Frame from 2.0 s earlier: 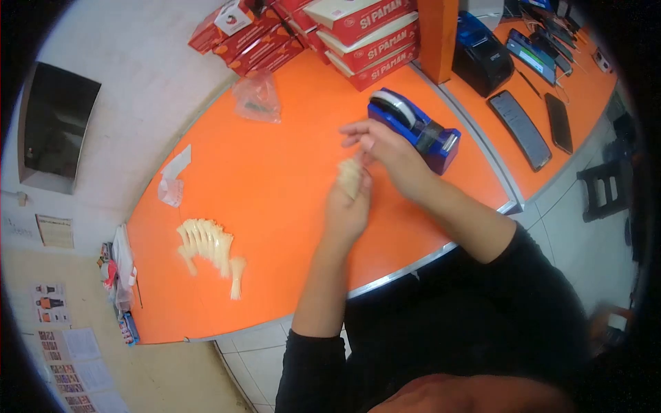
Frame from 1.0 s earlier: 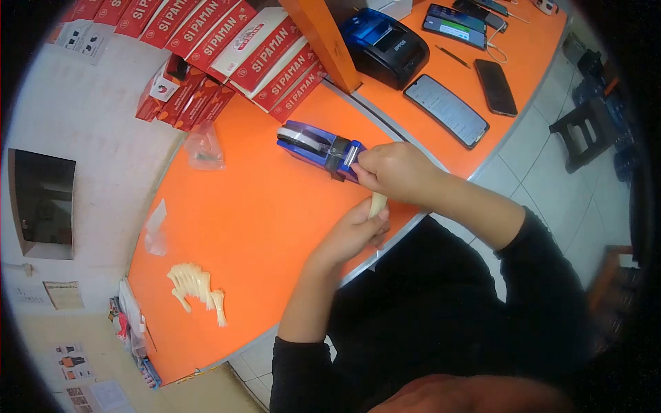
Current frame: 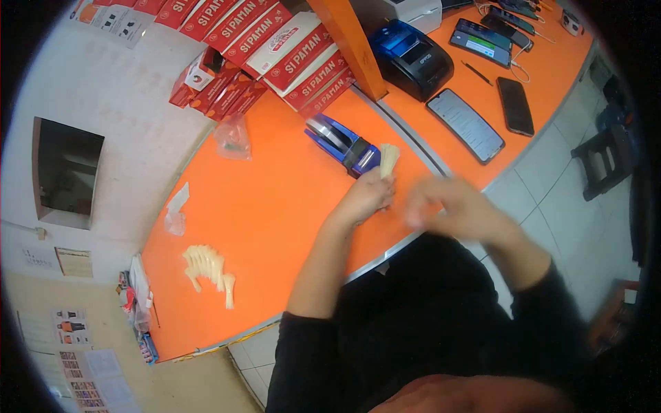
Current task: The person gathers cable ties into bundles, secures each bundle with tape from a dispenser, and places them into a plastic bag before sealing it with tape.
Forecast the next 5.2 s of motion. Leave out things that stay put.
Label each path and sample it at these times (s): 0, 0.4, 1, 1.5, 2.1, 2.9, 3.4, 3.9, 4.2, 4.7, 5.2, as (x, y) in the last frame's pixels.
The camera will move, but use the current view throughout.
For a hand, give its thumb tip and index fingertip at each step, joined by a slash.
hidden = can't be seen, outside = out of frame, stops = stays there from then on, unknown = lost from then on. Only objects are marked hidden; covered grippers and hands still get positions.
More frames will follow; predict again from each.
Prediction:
cream cable tie bundle: (386, 172) (415, 212) (419, 217) (433, 201) (431, 190) (374, 259) (330, 301) (363, 261) (377, 290) (360, 349) (306, 319)
blue tape dispenser: (344, 146) (344, 146) (344, 146) (348, 160) (349, 161) (353, 157) stops
strip of clear tape: hidden hidden (400, 192) (386, 171) (392, 164) (387, 232) (376, 307) hidden hidden hidden hidden
left hand: (394, 175)/(395, 180) (419, 219)/(425, 203) (412, 201)/(428, 209) (432, 187)/(444, 198) (430, 179)/(437, 194) (382, 252)/(358, 235) (326, 289)/(347, 268) (365, 270)/(367, 253) (373, 283)/(378, 270) (341, 325)/(381, 317) (308, 299)/(320, 291)
right hand: (410, 222)/(414, 216) (429, 230)/(429, 231) (406, 176)/(402, 165) (386, 169)/(384, 175) (394, 170)/(395, 173) (412, 274)/(408, 284) (367, 303)/(370, 286) (383, 243)/(374, 217) (357, 283)/(380, 272) (353, 331)/(369, 317) (334, 267)/(324, 258)

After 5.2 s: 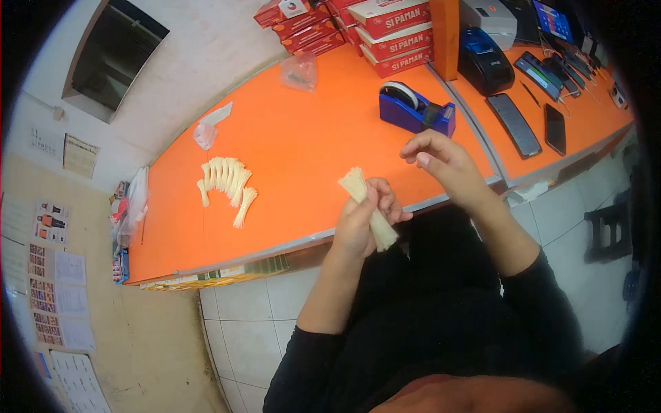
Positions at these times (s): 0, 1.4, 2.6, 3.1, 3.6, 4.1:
cream cable tie bundle: (369, 210) hidden (295, 193) (256, 203) (199, 205) (292, 171)
cream cable tie bundle: (245, 206) (245, 206) (245, 206) (245, 206) (198, 201) (296, 176)
clear printed plastic bag: (299, 73) (282, 187) (312, 269) (274, 285) (232, 269) (247, 202)
left hand: (376, 189)/(386, 189) (233, 203)/(234, 190) (334, 282)/(280, 253) (292, 306)/(253, 266) (257, 276)/(211, 262) (275, 259)/(234, 256)
right hand: (418, 157)/(407, 150) (300, 205)/(289, 197) (311, 280)/(305, 270) (268, 199)/(261, 196) (195, 219)/(197, 209) (278, 185)/(275, 170)

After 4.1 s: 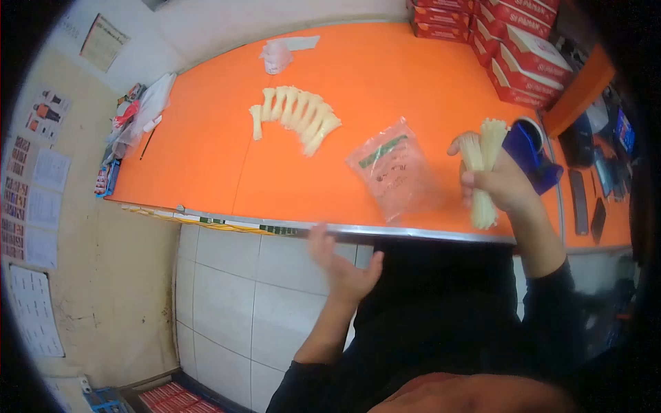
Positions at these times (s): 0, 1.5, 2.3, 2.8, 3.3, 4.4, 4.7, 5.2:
cream cable tie bundle: (487, 170) (492, 250) (496, 260) (492, 242) (533, 245) (550, 187) stops
cream cable tie bundle: (476, 173) (485, 244) (496, 254) (490, 237) (535, 236) (543, 169) stops
clear printed plastic bag: (393, 170) (466, 198) (493, 193) (491, 180) (484, 220) (468, 204) (445, 169) (427, 185)
left hand: (374, 249)/(332, 233) (446, 214)/(446, 190) (479, 229)/(479, 206) (507, 235)/(508, 208) (466, 203)/(456, 189) (435, 166)/(433, 171) (407, 131)/(414, 135) (392, 151)/(380, 150)
right hand: (465, 177)/(454, 152) (491, 254)/(480, 235) (480, 256)/(487, 222) (486, 249)/(482, 234) (520, 240)/(515, 219) (501, 193)/(499, 187) (551, 181)/(553, 158) (521, 219)/(523, 201)

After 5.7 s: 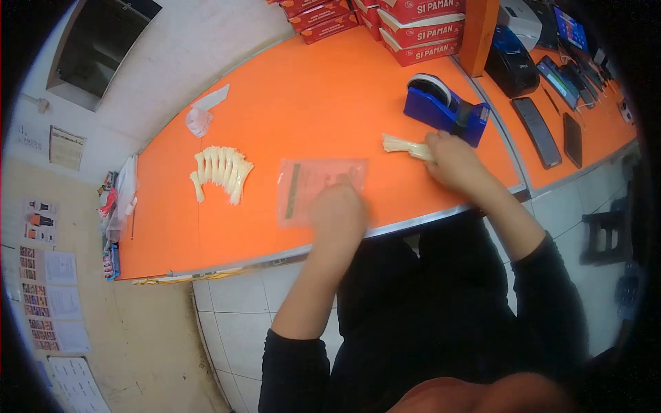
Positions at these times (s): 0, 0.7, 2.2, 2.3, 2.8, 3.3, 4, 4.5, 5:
cream cable tie bundle: (426, 155) (408, 221) hidden (375, 240) (335, 211) stops
cream cable tie bundle: (408, 147) (374, 189) hidden (368, 236) (327, 206) stops
clear printed plastic bag: (318, 190) (344, 194) (374, 222) (371, 226) (329, 191) (336, 198) (324, 202) (308, 199) (308, 199)
bunch of cream cable tie bundles: (239, 180) (239, 180) (239, 180) (239, 180) (239, 180) (239, 180) (239, 180) (238, 182) (242, 159)
left hand: (358, 198)/(343, 192) (383, 222)/(378, 218) (375, 234)/(366, 224) (328, 209)/(315, 200) (280, 183)/(288, 172) (282, 186)/(290, 183) (268, 186)/(276, 182) (218, 199)/(215, 196) (216, 200)/(215, 198)
right hand: (430, 162)/(435, 146) (389, 209)/(385, 215) (396, 238)/(384, 227) (399, 239)/(385, 229) (379, 177)/(362, 165) (362, 195)/(360, 182) (361, 197)/(356, 197) (244, 174)/(233, 174) (248, 161)/(240, 158)

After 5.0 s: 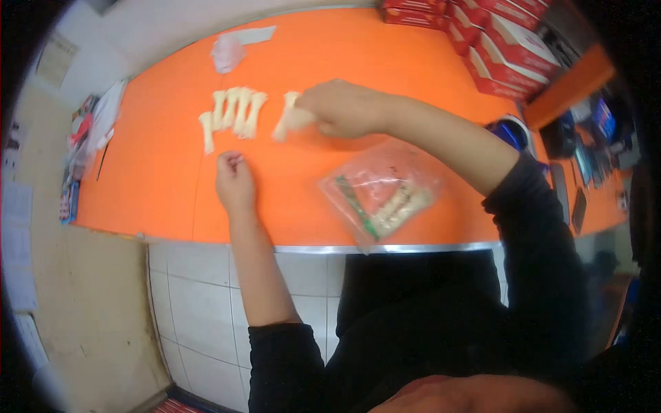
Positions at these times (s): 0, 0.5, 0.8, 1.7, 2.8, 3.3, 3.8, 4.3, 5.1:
clear printed plastic bag: (381, 194) (397, 195) (403, 199) (413, 208) (430, 236) (410, 222) (392, 201) (383, 171) (427, 188)
bunch of cream cable tie bundles: (301, 117) (454, 160) (461, 160) (457, 159) (407, 226) (407, 226) (407, 226) (407, 226) hidden
bunch of cream cable tie bundles: (254, 115) (254, 115) (254, 115) (254, 115) (254, 115) (254, 115) (257, 118) (446, 66) (465, 195)
left hand: (241, 158)/(237, 154) (408, 127)/(384, 127) (430, 153)/(414, 151) (436, 175)/(441, 170) (468, 188)/(470, 168) (412, 188)/(404, 186) (392, 161)/(387, 159) (370, 129)/(370, 139) (441, 151)/(434, 147)
right hand: (324, 123)/(310, 115) (455, 152)/(444, 158) (469, 158)/(458, 159) (481, 176)/(482, 156) (461, 210)/(446, 202) (462, 160)/(453, 158) (266, 110)/(243, 109) (429, 53)/(419, 55) (483, 200)/(466, 188)

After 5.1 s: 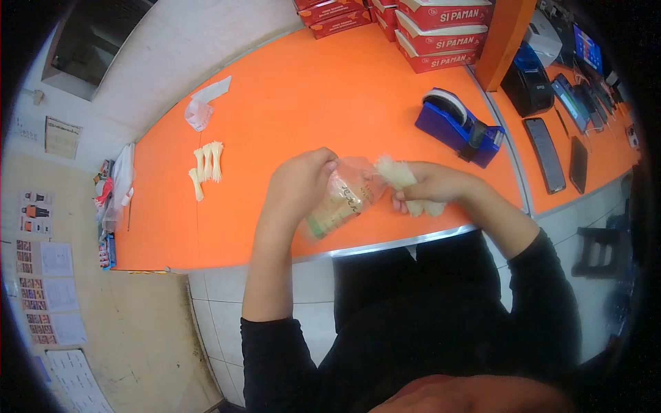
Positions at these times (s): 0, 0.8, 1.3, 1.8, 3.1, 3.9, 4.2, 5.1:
clear printed plastic bag: (341, 197) (362, 212) (377, 214) (362, 226) (352, 226) (261, 217) (263, 218) (323, 261)
bunch of cream cable tie bundles: (409, 188) (429, 163) (415, 197) (401, 237) hidden hidden hidden hidden
bunch of cream cable tie bundles: (212, 161) (212, 161) (212, 161) (212, 161) (212, 161) (216, 169) (245, 156) (393, 254)
left hand: (331, 165)/(328, 161) (370, 183)/(353, 179) (356, 195)/(344, 201) (406, 237)/(398, 242) (403, 253)/(397, 256) (280, 247)/(276, 244) (278, 246)/(276, 245) (378, 255)/(373, 253)
right hand: (402, 194)/(385, 186) (426, 170)/(423, 159) (423, 210)/(429, 189) (395, 250)/(392, 234) (369, 244)/(362, 231) (218, 165)/(210, 164) (247, 161)/(244, 158) (366, 243)/(361, 241)

